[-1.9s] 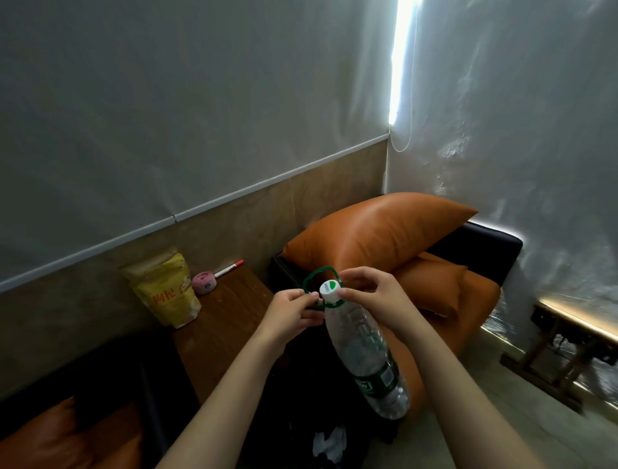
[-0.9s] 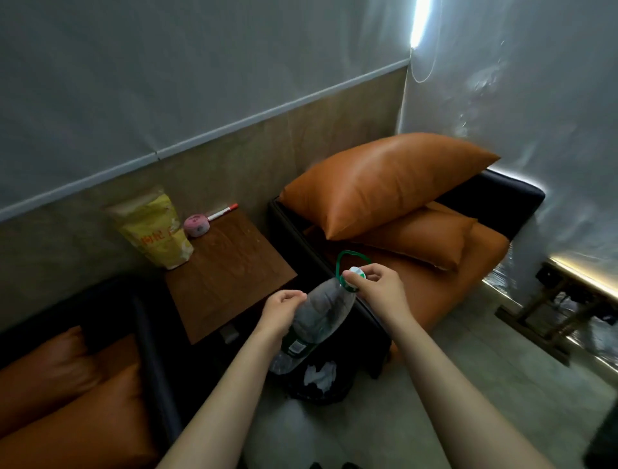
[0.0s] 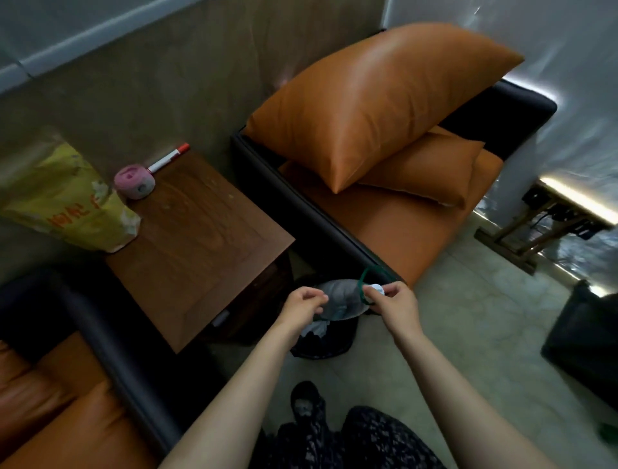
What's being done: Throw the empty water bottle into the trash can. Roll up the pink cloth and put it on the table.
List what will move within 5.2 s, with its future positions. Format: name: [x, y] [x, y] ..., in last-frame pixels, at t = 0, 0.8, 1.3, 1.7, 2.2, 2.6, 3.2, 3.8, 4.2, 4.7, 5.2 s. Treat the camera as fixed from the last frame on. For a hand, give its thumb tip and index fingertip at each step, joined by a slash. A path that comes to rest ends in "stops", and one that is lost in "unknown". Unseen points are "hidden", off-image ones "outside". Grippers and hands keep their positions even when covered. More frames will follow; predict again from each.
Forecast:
clear plastic water bottle with green label: [341, 300] [331, 321] [325, 325] [326, 326] [330, 327] [330, 327] [330, 327] [330, 327] hidden hidden hidden
left hand: [324, 295]/[324, 295] [302, 341]/[302, 338] [307, 353]/[307, 350] [314, 345]/[314, 342] [315, 333]/[317, 330] [305, 317]/[306, 315] [279, 325]/[279, 323] [150, 389]/[150, 380] outside outside outside
right hand: [362, 288]/[375, 296] [344, 317]/[353, 322] [333, 324]/[341, 331] [340, 335]/[345, 337] [332, 332]/[333, 322] [335, 310]/[331, 297] [304, 302]/[299, 283] [180, 360]/[166, 332] outside outside outside

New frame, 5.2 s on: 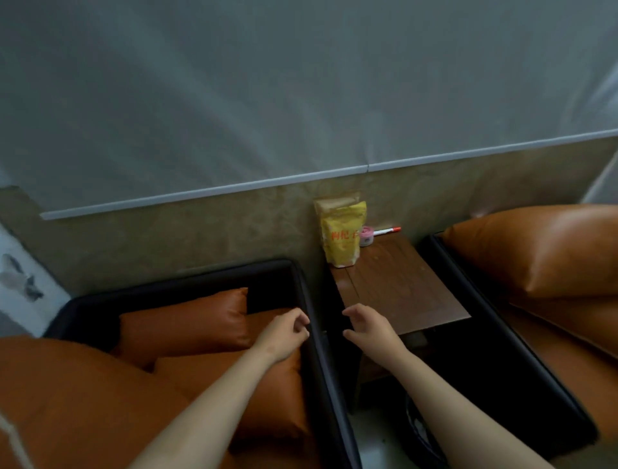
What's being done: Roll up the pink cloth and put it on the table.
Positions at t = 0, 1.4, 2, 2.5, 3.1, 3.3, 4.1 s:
large orange leather cushion: [546, 250] [546, 250] [546, 250] [546, 250] [546, 250] [546, 250] [572, 257]
left hand: [306, 332]/[307, 326] outside outside outside [610, 216]/[598, 208] [593, 214]/[582, 207] [566, 204]/[551, 204]
right hand: [343, 332]/[340, 313] outside outside outside outside outside/[617, 208] [584, 202]/[579, 200]

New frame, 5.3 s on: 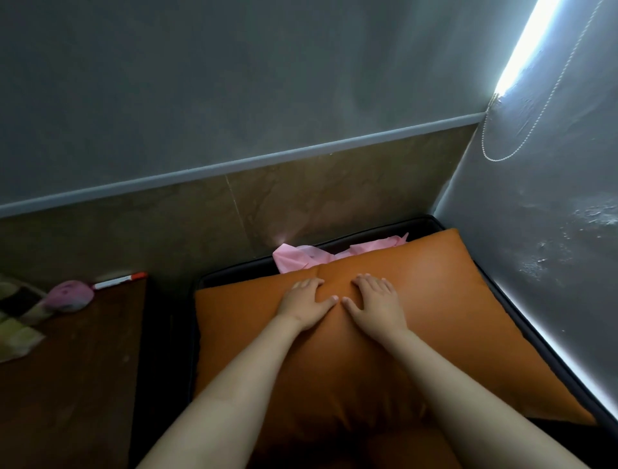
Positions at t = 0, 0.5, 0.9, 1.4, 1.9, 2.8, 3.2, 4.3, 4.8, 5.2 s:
large orange leather cushion: [362, 338] [376, 329] [376, 324] [358, 327] [364, 329] [360, 365] [365, 398] [349, 400] [347, 388] [346, 352]
left hand: [336, 293]/[323, 277] [317, 314]/[302, 286] [264, 340]/[245, 314] [226, 417]/[193, 375] [221, 425]/[200, 404] outside outside outside [288, 423]/[275, 400] [301, 331]/[292, 315]
right hand: [343, 294]/[353, 276] [325, 315]/[334, 289] [269, 346]/[277, 312] [227, 400]/[229, 349] [226, 408]/[233, 352] outside/[314, 457] outside outside [309, 455]/[332, 394] [323, 348]/[342, 310]

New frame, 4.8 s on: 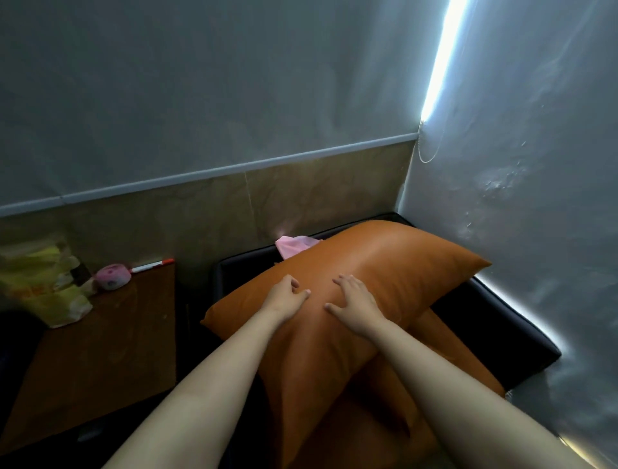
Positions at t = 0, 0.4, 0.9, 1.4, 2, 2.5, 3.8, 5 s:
large orange leather cushion: [343, 305] [339, 292] [344, 290] [350, 291] [356, 286] stops
pink cloth: [296, 246] [296, 246] [296, 246] [296, 246] [326, 243] [325, 246] [332, 230] [346, 228]
left hand: [308, 289]/[297, 284] [309, 256]/[300, 253] [322, 242]/[313, 244] [329, 229]/[322, 232] [323, 236]/[316, 235] [319, 239]/[319, 242] [326, 212]/[324, 211] [343, 212]/[342, 220]
right hand: [323, 300]/[333, 273] [325, 260]/[335, 241] [332, 240]/[337, 227] [343, 222]/[344, 214] [335, 225]/[339, 217] [335, 229]/[340, 220] [334, 220]/[335, 227] [352, 222]/[355, 236]

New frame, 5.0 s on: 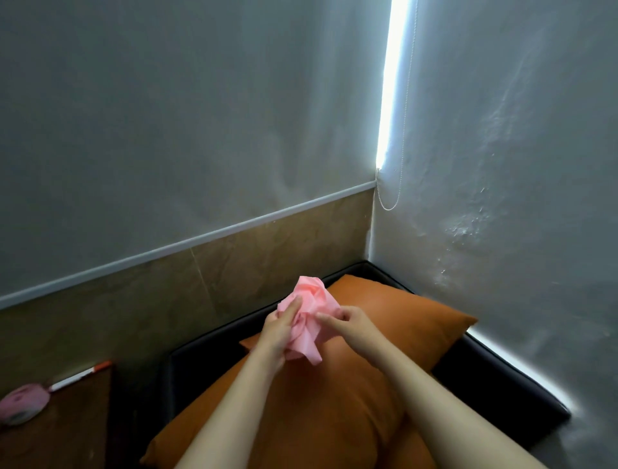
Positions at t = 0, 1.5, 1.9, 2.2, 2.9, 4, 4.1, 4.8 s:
pink cloth: [309, 317] [387, 228] [362, 276] [371, 284] [377, 285] [377, 288] [377, 285] [370, 282]
left hand: [303, 298]/[304, 305] [385, 147]/[377, 144] [352, 205]/[345, 201] [333, 220]/[327, 218] [341, 221]/[343, 242] [345, 223]/[347, 228] [339, 219]/[341, 222] [356, 236]/[349, 240]
right hand: [314, 314]/[321, 329] [401, 146]/[403, 168] [379, 203]/[392, 224] [379, 213]/[383, 229] [375, 202]/[374, 214] [380, 212]/[399, 231] [378, 214]/[390, 235] [373, 202]/[368, 207]

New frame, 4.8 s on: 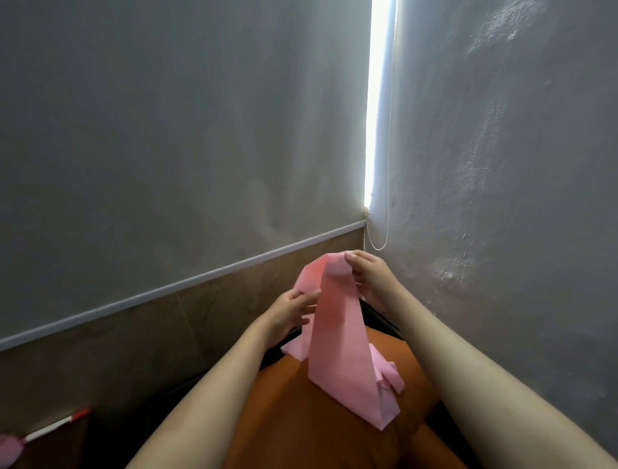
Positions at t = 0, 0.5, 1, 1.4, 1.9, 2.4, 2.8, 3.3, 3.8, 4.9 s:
pink cloth: [341, 338] [338, 313] [320, 317] [332, 326] [341, 316] [334, 311] [320, 305] [320, 297] [324, 269] [318, 278]
left hand: [326, 291]/[323, 292] [317, 262]/[320, 266] [309, 251]/[310, 237] [303, 270]/[295, 268] [327, 292]/[316, 268] [319, 286]/[317, 267] [312, 261]/[313, 251] [316, 283]/[312, 246] [298, 260]/[298, 235] [305, 248]/[306, 237]
right hand: [342, 256]/[337, 263] [336, 263]/[343, 241] [329, 295]/[326, 298] [338, 275]/[333, 278] [343, 259]/[335, 257] [337, 282]/[350, 254] [341, 268]/[334, 261] [333, 267]/[332, 267] [337, 242]/[341, 226] [352, 239]/[347, 235]

